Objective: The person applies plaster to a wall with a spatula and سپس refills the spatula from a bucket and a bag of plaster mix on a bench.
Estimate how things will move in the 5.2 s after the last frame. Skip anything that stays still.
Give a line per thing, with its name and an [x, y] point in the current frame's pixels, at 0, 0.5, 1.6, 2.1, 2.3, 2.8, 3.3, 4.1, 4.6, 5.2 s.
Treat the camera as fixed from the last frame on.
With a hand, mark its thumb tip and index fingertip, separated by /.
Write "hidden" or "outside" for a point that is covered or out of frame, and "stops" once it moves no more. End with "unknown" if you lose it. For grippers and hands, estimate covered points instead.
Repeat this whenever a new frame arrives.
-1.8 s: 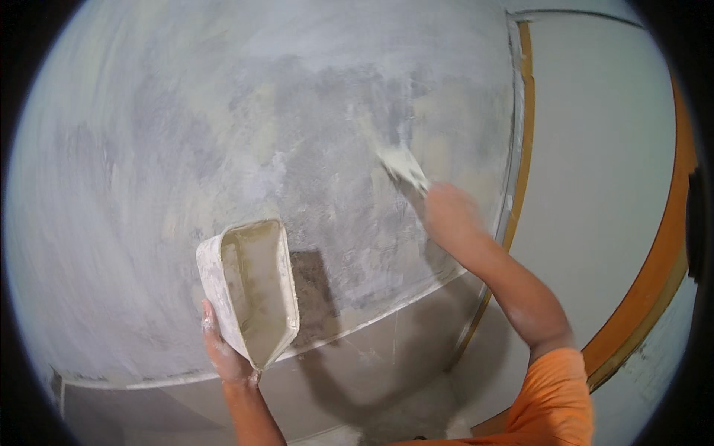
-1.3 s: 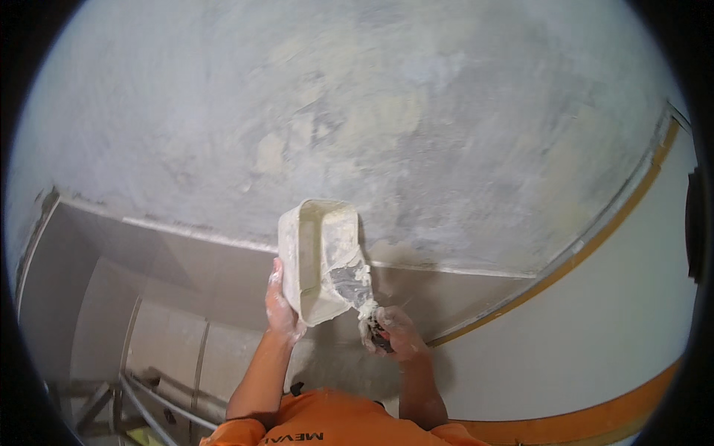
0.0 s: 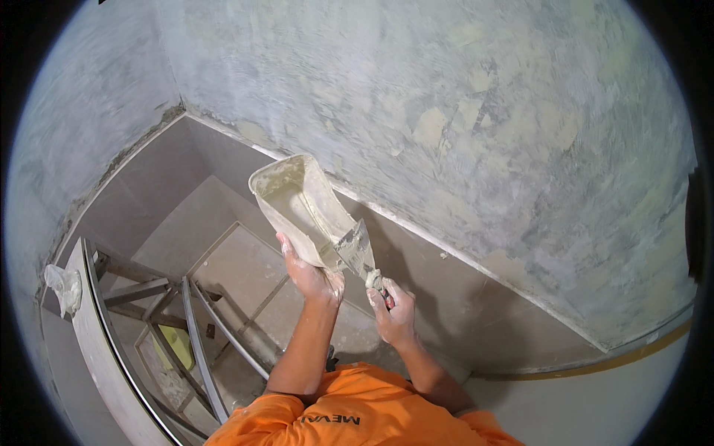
white rectangular plastic tub: [303, 212] [284, 203] [269, 248] [272, 239] [269, 237] [290, 273] [328, 338] [293, 373] [250, 409] outside
putty knife with red and black handle: [369, 271] [408, 280] [345, 251] [350, 247] [341, 248] [353, 296] [368, 343] [347, 345] [308, 396] outside
left hand: [277, 235]/[298, 211] [246, 229]/[265, 201] [242, 266]/[256, 246] [238, 261]/[252, 238] [238, 261]/[251, 238] [269, 305]/[265, 274] [314, 368]/[302, 339] [268, 401]/[271, 374] [243, 439]/[238, 410] outside
right hand: [371, 291]/[371, 286] [407, 298]/[411, 291] [348, 274]/[351, 265] [352, 267]/[359, 260] [343, 269]/[349, 257] [363, 317]/[365, 306] [377, 361]/[380, 351] [365, 359]/[365, 346] [336, 411]/[324, 390] outside

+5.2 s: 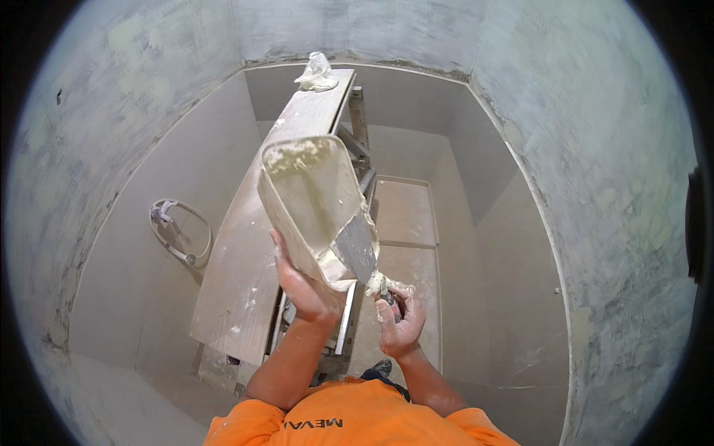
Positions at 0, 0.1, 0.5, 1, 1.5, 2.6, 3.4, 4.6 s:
white rectangular plastic tub: [315, 207] [272, 205] [191, 255] [185, 248] [180, 236] [200, 183] [194, 135] [252, 85]
putty knife with red and black handle: [371, 277] [353, 289] [316, 291] [243, 284] [207, 267] [246, 217] [198, 186] [266, 126]
left hand: [273, 233]/[306, 202] [236, 236]/[266, 207] [171, 250]/[203, 232] [172, 246]/[197, 232] [162, 249]/[178, 230] [204, 190]/[229, 186] [202, 154]/[220, 150] [251, 96]/[269, 96]
right hand: [379, 301]/[385, 284] [362, 314]/[369, 299] [322, 318]/[331, 295] [260, 313]/[257, 294] [217, 299]/[217, 274] [237, 243]/[253, 225] [190, 216]/[191, 191] [264, 135]/[275, 129]

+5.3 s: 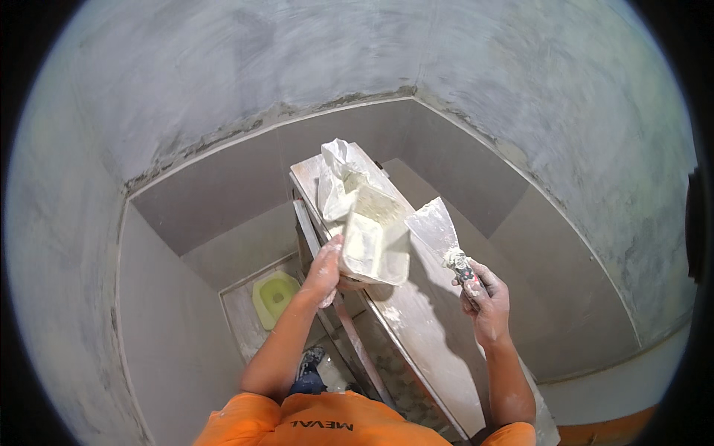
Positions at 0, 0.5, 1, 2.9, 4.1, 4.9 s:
white rectangular plastic tub: [374, 236] [356, 230] stops
putty knife with red and black handle: [451, 254] [420, 238] [360, 190] [382, 193] [387, 203] [377, 205]
white plastic bag of plaster powder: [341, 181] [341, 181] [350, 189] [354, 192] [365, 202] [366, 205]
left hand: [336, 239]/[351, 238] [322, 213]/[322, 210] [338, 189]/[343, 166] [342, 156]/[358, 154] [363, 200]/[379, 172] [360, 170]/[369, 175]
right hand: [468, 282]/[463, 263] [426, 266]/[436, 250] [372, 211]/[377, 204] [401, 193]/[411, 207] [402, 202]/[414, 214] [386, 210]/[395, 226]

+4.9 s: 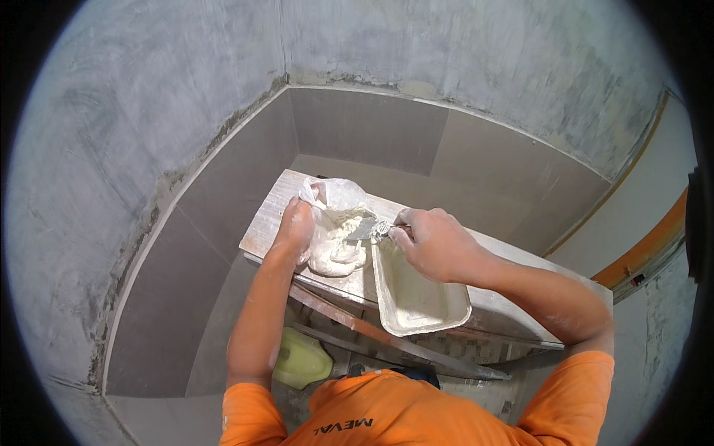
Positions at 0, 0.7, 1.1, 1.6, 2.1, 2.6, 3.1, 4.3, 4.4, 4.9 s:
white rectangular plastic tub: [421, 290] [421, 290] [421, 290] [421, 290] [425, 314] [424, 344] [449, 248] [447, 263] stops
putty knife with red and black handle: [376, 230] [376, 233] [386, 234] [420, 241] [442, 238] [477, 262] [494, 257] [465, 246] [447, 250] [388, 248]
left hand: [307, 197]/[313, 195] [301, 194]/[309, 195] [323, 194]/[330, 176] [335, 219]/[323, 186] [384, 305]/[375, 282] [406, 302]/[406, 289] [398, 230]/[404, 218] [354, 251]/[348, 225] [349, 257]/[339, 226] [333, 281]/[327, 269]
right hand: [396, 230]/[407, 238] [391, 251]/[407, 239] [403, 250]/[419, 238] [440, 263]/[452, 246] [461, 262]/[470, 253] [491, 287]/[493, 285] [509, 285]/[517, 268] [491, 272]/[495, 248] [477, 276]/[479, 246] [420, 254]/[421, 236]

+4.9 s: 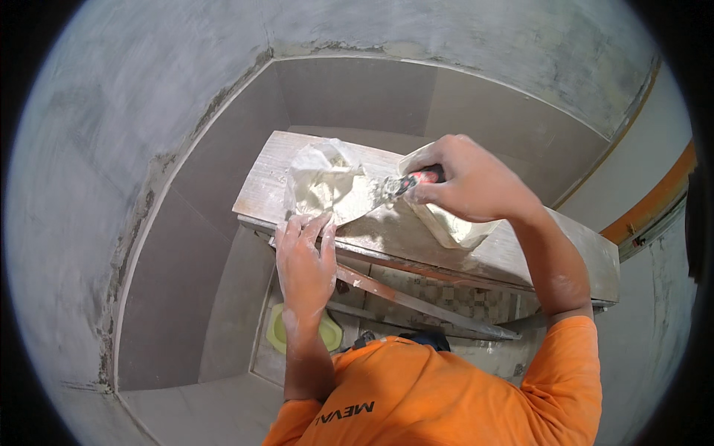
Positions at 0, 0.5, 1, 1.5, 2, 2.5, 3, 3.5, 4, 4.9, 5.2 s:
putty knife with red and black handle: [385, 190] [389, 166] [376, 161] [366, 174] [398, 188] [389, 198] [390, 195] [398, 186] [412, 172] [482, 196] [494, 205]
white plastic bag of plaster powder: [324, 186] [311, 173] [325, 188] [335, 200] [340, 199] [341, 182] [357, 176] [356, 178] [362, 175] [364, 181] [364, 181]
left hand: [332, 233]/[326, 221] [342, 207]/[336, 201] [401, 225]/[392, 218] [327, 209]/[292, 187] [299, 184]/[290, 171] [320, 149]/[322, 136] [345, 144]/[347, 142] [332, 239]/[330, 211] [354, 221]/[335, 187] [446, 281]/[436, 245] [445, 279]/[433, 241]
right hand: [418, 191]/[418, 176] [418, 170]/[421, 154] [405, 166]/[416, 158] [395, 191]/[413, 187] [425, 186]/[451, 189] [407, 205]/[430, 207] [409, 198]/[430, 202] [423, 191]/[434, 193] [445, 180]/[461, 186] [508, 219]/[509, 200] [521, 223]/[521, 205]

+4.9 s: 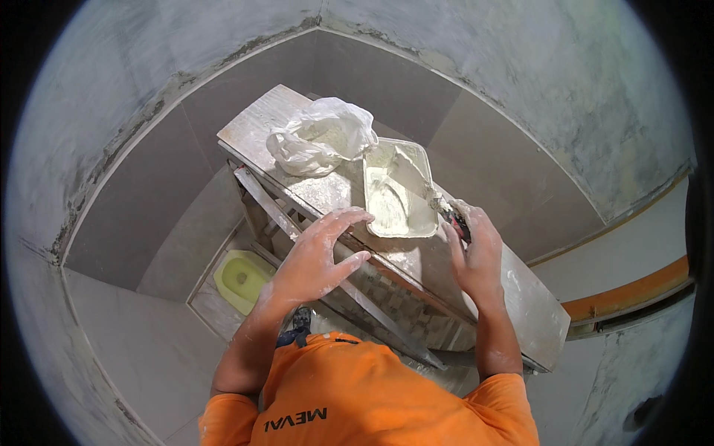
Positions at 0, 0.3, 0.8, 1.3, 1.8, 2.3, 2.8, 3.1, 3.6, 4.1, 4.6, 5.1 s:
white rectangular plastic tub: [399, 188] [399, 188] [399, 188] [399, 188] [399, 188] [397, 188] [437, 220] [438, 245] [440, 276] [397, 318] [356, 332] [355, 343]
putty knife with red and black handle: [432, 195] [441, 208] [415, 223] [425, 228] [420, 220] [428, 223] [463, 245] [468, 284] [448, 313] [388, 312] [346, 327] [336, 347]
white plastic bag of plaster powder: [321, 138] [321, 138] [321, 138] [315, 148] [299, 141] [299, 141] [299, 141] [299, 141] hidden hidden hidden hidden
left hand: [365, 257]/[368, 220] [367, 256]/[368, 216] [285, 183]/[256, 137] [327, 143]/[346, 130] [343, 199]/[355, 173] [378, 212]/[361, 189] [396, 218]/[415, 196] [401, 235]/[434, 226] [428, 259]/[456, 270] [402, 302]/[414, 320] [363, 317]/[370, 335] [361, 329]/[369, 346]
right hand: [450, 226]/[457, 210] [463, 236]/[468, 219] [417, 259]/[424, 245] [424, 259]/[432, 246] [414, 252]/[430, 242] [423, 253]/[431, 243] [445, 271]/[456, 263] [436, 277]/[451, 282] [419, 303]/[429, 317] [366, 303]/[367, 328] [323, 331]/[320, 344] [334, 369]/[319, 370]

